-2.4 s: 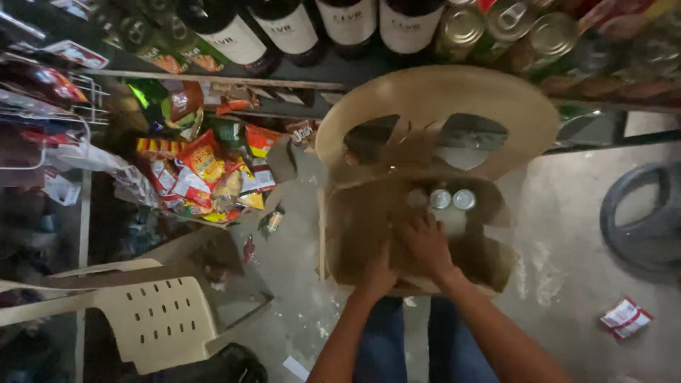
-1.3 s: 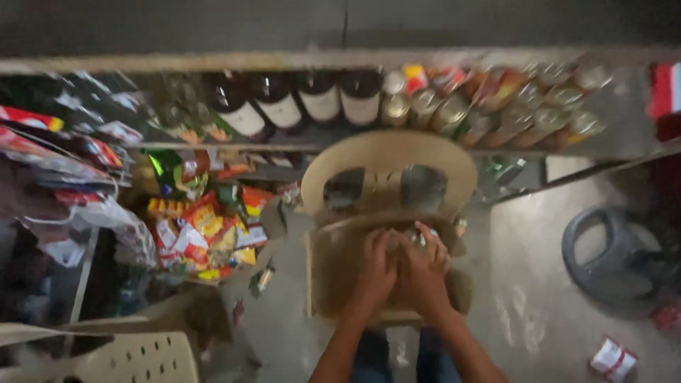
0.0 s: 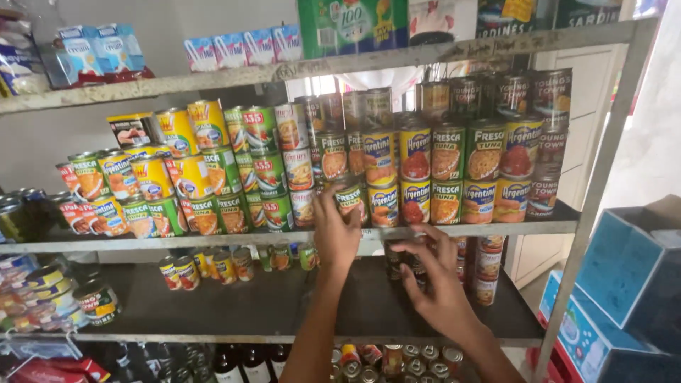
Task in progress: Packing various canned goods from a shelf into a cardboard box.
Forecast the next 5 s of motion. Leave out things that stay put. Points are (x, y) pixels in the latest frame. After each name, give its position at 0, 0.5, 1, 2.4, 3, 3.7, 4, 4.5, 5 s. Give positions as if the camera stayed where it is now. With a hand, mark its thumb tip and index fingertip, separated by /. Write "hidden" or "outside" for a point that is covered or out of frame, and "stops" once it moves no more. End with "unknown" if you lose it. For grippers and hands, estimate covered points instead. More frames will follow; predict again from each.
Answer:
green Fresca tuna can: (349, 202) (352, 310) outside outside stops
yellow and blue Argentina can: (379, 157) (379, 157) hidden hidden hidden (368, 159) (359, 159) (359, 276) outside
left hand: (358, 206)/(338, 184) (358, 329)/(330, 289) outside outside outside/(347, 370) (387, 168)/(345, 148) (378, 175)/(345, 156) (373, 300)/(343, 269) outside
right hand: (404, 271)/(397, 248) (359, 332)/(370, 289) outside outside outside/(359, 374) (414, 261)/(410, 224) (418, 277)/(415, 242) (384, 348)/(399, 307) outside

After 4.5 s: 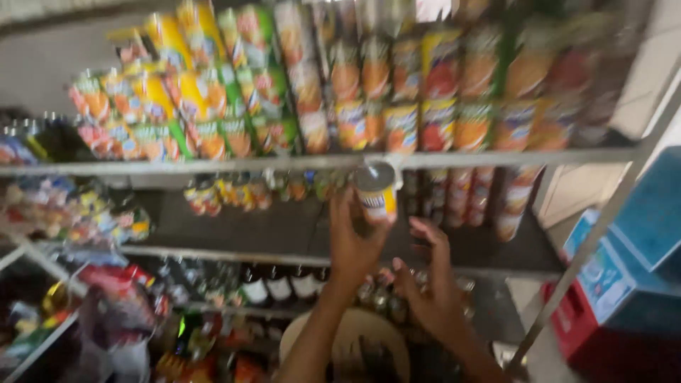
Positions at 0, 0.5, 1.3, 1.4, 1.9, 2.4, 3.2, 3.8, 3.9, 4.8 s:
yellow and blue Argentina can: (376, 191) (358, 379) (330, 376) (327, 376) (315, 375) stops
yellow and blue Argentina can: (400, 128) (400, 128) (400, 128) (400, 128) (400, 128) (400, 128) (400, 128) (400, 128) (401, 144) (365, 311)
left hand: (390, 216)/(359, 184) outside/(356, 380) outside outside outside outside (367, 374)/(379, 368) (404, 194)/(391, 182) (412, 162)/(392, 139) (378, 326)/(357, 283)
right hand: (398, 261)/(416, 223) outside/(368, 364) outside/(332, 371) outside/(334, 369) outside outside outside/(387, 372) (415, 242)/(414, 213) (421, 219)/(422, 190) (372, 340)/(389, 292)

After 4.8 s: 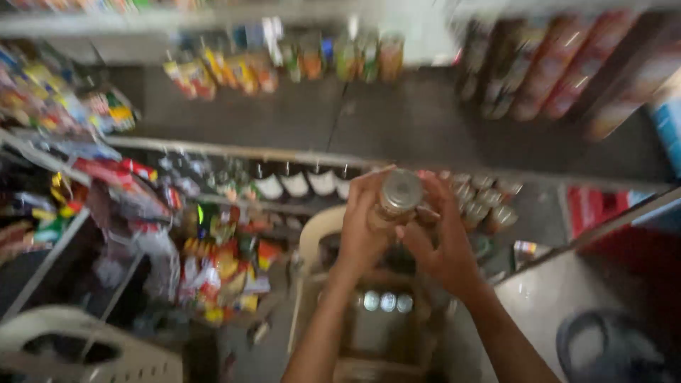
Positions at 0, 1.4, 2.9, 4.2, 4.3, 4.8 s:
yellow and blue Argentina can: (399, 198) (354, 284) hidden (337, 284) stops
yellow and red Argentina can: hidden hidden outside (421, 199) (399, 237) (397, 312)
left hand: (410, 215)/(388, 166) (354, 301)/(350, 286) outside (397, 207)/(400, 192) (380, 250)/(383, 238) (374, 329)/(376, 319)
right hand: (402, 229)/(427, 177) (369, 298)/(371, 287) (603, 1)/outside (404, 234)/(428, 168) (385, 268)/(400, 213) (388, 324)/(398, 297)

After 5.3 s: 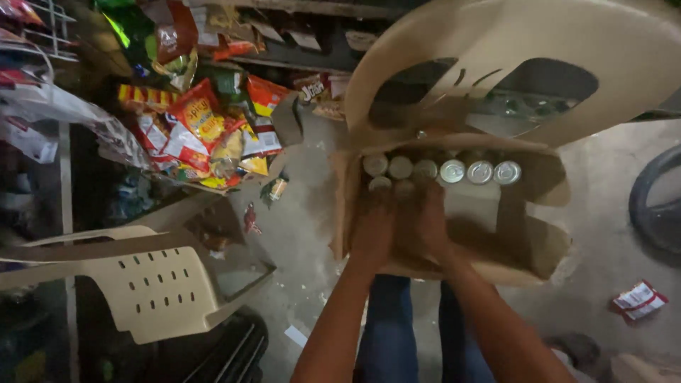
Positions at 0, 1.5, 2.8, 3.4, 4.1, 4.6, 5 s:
yellow and red Argentina can: (404, 191) hidden hidden (396, 219) stops
yellow and red Argentina can: hidden hidden hidden (467, 288) (426, 228) (417, 218) (417, 218)

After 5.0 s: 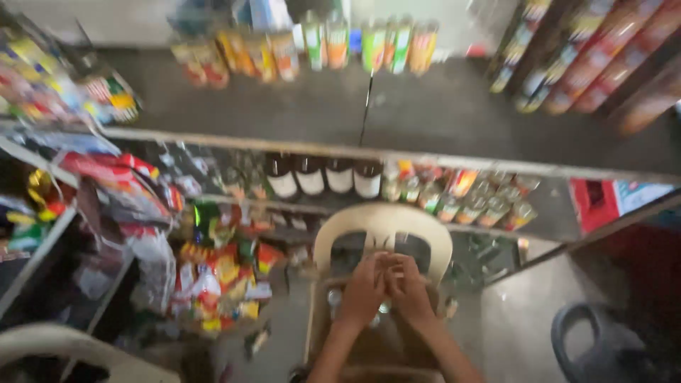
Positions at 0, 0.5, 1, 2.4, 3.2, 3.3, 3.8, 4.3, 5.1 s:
green Fresca tuna can: outside outside outside (414, 325) (372, 314) (366, 309) (358, 304) (347, 298) (347, 298)
left hand: (385, 271)/(383, 255) (481, 73)/(484, 29) (529, 21)/outside (411, 344)/(398, 312) (377, 333)/(377, 317) (389, 349)/(370, 313) (384, 328)/(385, 314) (385, 281)/(383, 271) (479, 59)/outside
right hand: (388, 273)/(388, 259) (492, 69)/(503, 38) outside (413, 346)/(420, 310) (376, 329)/(378, 319) (375, 317)/(379, 302) (385, 326)/(381, 306) (386, 290)/(384, 271) outside

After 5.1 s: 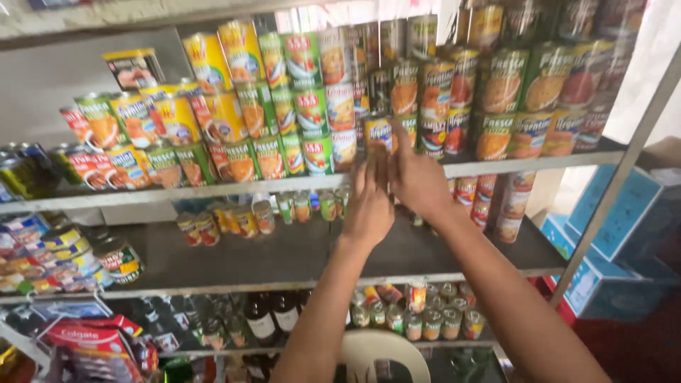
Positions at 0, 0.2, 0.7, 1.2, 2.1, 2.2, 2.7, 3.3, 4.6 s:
yellow and blue Argentina can: (378, 134) (377, 143) (403, 171) (392, 382) outside outside hidden hidden hidden
left hand: (385, 199)/(383, 159) (385, 204)/(375, 169) (394, 217)/(357, 175) outside/(389, 359) outside outside outside (361, 357)/(357, 336) (401, 167)/(391, 138)
right hand: (391, 162)/(398, 123) (384, 150)/(389, 113) (418, 193)/(427, 188) outside/(384, 351) outside outside outside (372, 365)/(361, 339) (413, 91)/(412, 64)

